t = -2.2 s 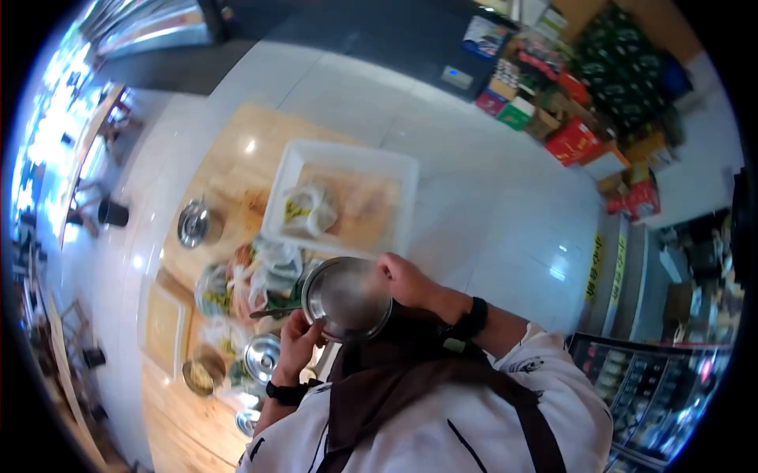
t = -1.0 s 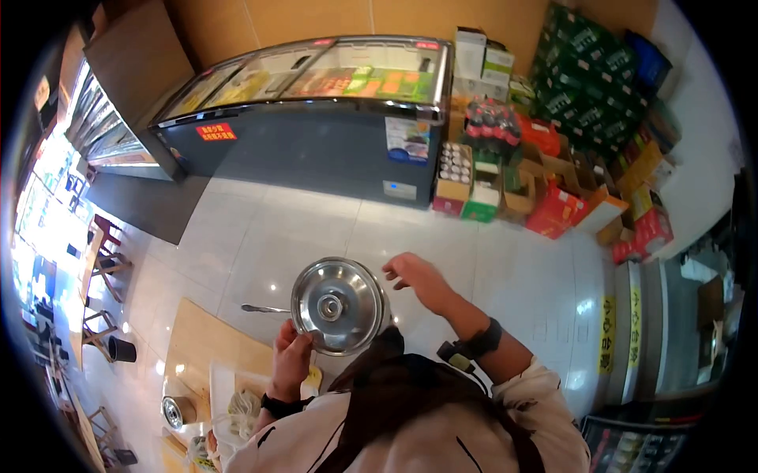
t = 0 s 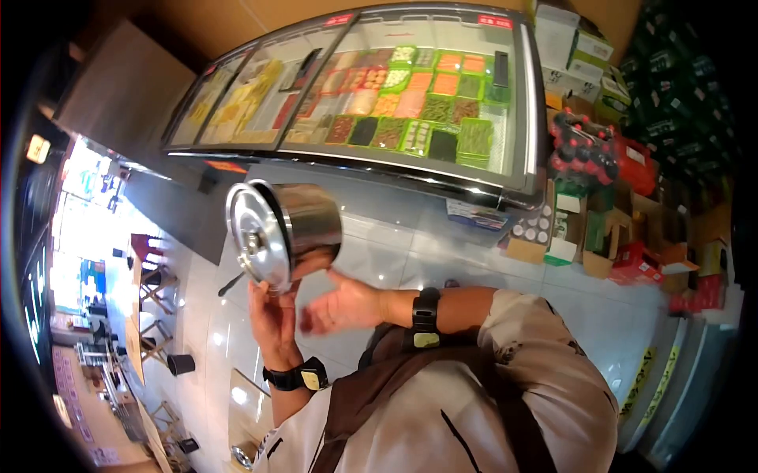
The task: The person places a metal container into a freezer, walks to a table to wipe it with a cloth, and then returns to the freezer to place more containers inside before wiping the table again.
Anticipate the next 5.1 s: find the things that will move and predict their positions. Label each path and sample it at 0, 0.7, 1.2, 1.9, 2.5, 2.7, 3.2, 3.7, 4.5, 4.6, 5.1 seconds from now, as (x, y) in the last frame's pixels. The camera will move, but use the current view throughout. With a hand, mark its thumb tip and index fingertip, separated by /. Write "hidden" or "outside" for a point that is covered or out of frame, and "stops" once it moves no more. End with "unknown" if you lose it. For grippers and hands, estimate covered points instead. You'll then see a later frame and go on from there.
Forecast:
lidded steel pot with spoon: (282, 233) (278, 102) (294, 86) (281, 99) (342, 63) (374, 73) (417, 81) (476, 61) (484, 59) (482, 53) outside
sliding glass freezer door: (409, 95) (409, 95) (409, 85) (376, 108) (349, 91) stops
left hand: (261, 284)/(261, 265) (258, 134)/(259, 125) (271, 111)/(271, 108) (261, 121)/(260, 122) (325, 104)/(320, 99) (352, 103)/(346, 97) (380, 98)/(381, 94) (352, 130)/(344, 111) (353, 131)/(348, 120) (351, 128)/(347, 117) (341, 144)/(339, 132)
right hand: (332, 265)/(306, 295) (506, 75)/(510, 82) (494, 75)/(501, 74) (416, 67)/(430, 69) (370, 56)/(372, 64) (401, 77)/(409, 80) (446, 93)/(449, 96) (490, 69)/(491, 71) (495, 66)/(496, 74) (487, 64)/(486, 70) outside

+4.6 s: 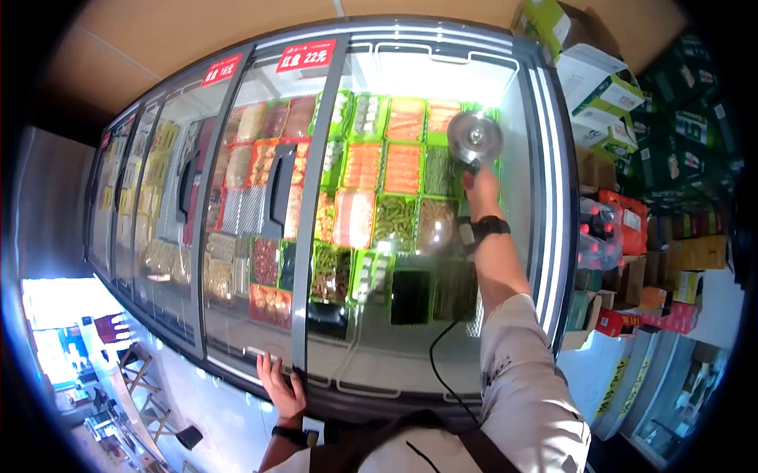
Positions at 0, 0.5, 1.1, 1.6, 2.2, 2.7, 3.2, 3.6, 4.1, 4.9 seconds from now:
left hand: (292, 375)/(279, 360) (291, 406)/(283, 398) outside outside outside outside outside outside outside outside

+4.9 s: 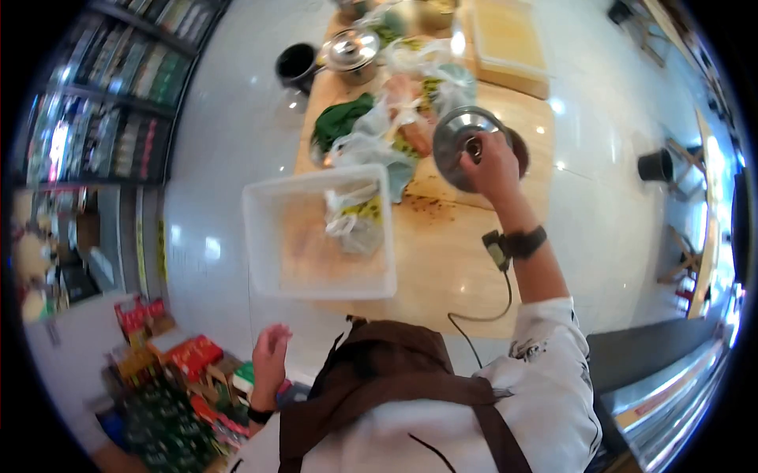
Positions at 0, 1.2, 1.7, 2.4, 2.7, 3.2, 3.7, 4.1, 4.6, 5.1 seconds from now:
round steel lid with knob: (471, 149) (241, 363) (231, 367) (235, 359) (236, 360) (240, 370) (276, 364) (490, 227) (507, 158) (504, 155)
left hand: (283, 337)/(278, 322) (243, 371)/(234, 367) (239, 368)/(234, 363) (237, 357)/(233, 348) (208, 361)/(205, 351) (234, 364)/(218, 353) (224, 344)/(229, 342) (243, 344)/(246, 344) (281, 349)/(281, 350) (295, 341)/(294, 340)
right hand: (464, 156)/(474, 138) (245, 359)/(244, 350) (230, 369)/(228, 364) (235, 367)/(228, 364) (244, 355)/(240, 353) (241, 369)/(239, 366) (277, 358)/(276, 352) (484, 211)/(498, 205) (503, 147)/(513, 149) (520, 169)/(520, 170)

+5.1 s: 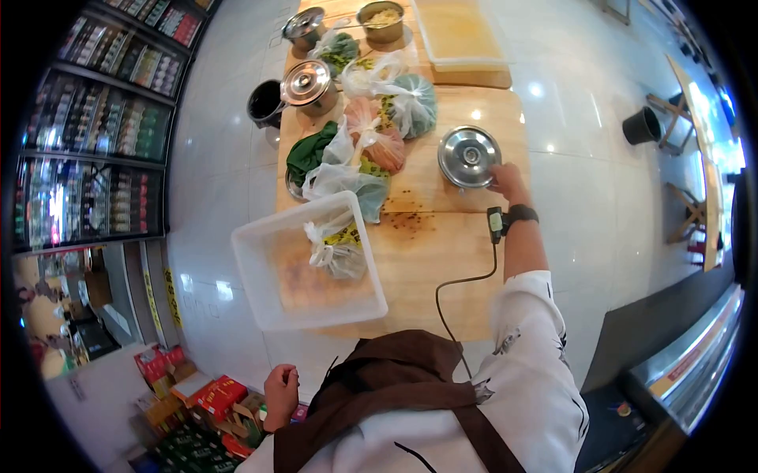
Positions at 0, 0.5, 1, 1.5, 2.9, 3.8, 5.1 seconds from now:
steel pot of red sauce: (468, 158) (480, 174) (291, 282) (259, 463) outside outside outside
round steel lid with knob: (469, 155) (481, 172) (293, 291) outside outside outside outside
left hand: (293, 369)/(293, 368) (291, 381)/(290, 379) (294, 440)/(294, 437) outside outside outside outside
right hand: (490, 165)/(491, 166) (493, 191)/(495, 187) (315, 302)/(318, 301) (257, 471)/(258, 470) outside outside (264, 460)/(270, 462)

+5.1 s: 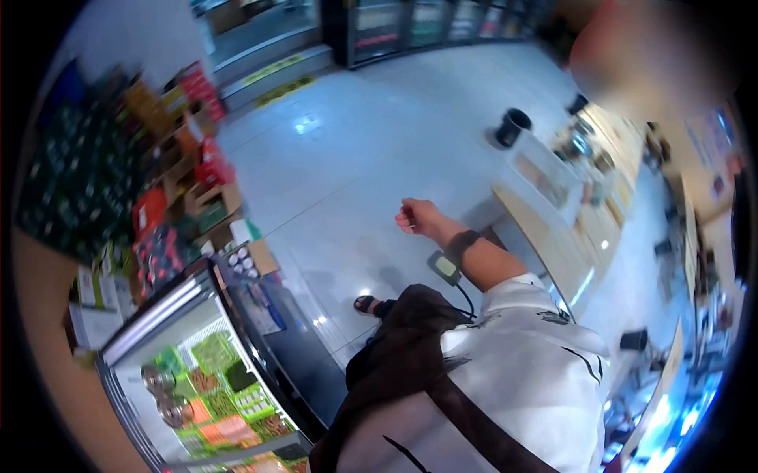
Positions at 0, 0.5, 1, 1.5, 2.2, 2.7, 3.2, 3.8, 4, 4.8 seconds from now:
lidded steel pot with spoon: (577, 143) (577, 143) (577, 143) (577, 143) (577, 143) (579, 144) (579, 146) (571, 135) (565, 116) (501, 55)
left hand: (321, 418)/(326, 423) (323, 350)/(326, 352) (446, 222)/(439, 225) (407, 149)/(400, 155) (410, 89)/(402, 92) (461, 62)/(455, 64) (481, 57)/(477, 59) (488, 52)/(485, 53) (498, 55)/(493, 56) (492, 47)/(492, 56)
right hand: (401, 198)/(401, 209) (535, 207)/(530, 212) (555, 170)/(552, 173) (537, 118)/(533, 120) (568, 129)/(566, 131) (580, 149)/(578, 150) (579, 150)/(577, 151) (577, 140)/(579, 145) (572, 121)/(574, 125) (517, 54)/(518, 57)

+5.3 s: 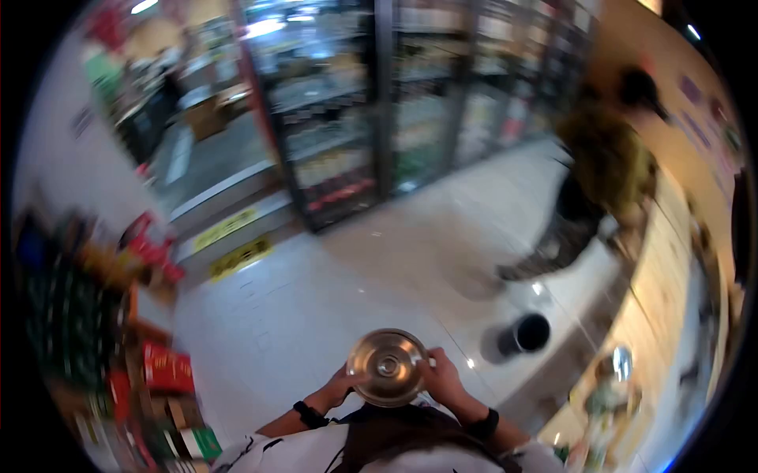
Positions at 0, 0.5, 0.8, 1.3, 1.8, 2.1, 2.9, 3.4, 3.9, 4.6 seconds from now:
lidded steel pot with spoon: (388, 368) (306, 391) (279, 431) outside hidden hidden hidden hidden hidden hidden
left hand: (368, 374)/(370, 358) (290, 403)/(279, 383) (273, 448)/(260, 436) outside unknown
right hand: (421, 359)/(428, 354) (324, 368)/(331, 363) (283, 405)/(283, 398) outside unknown

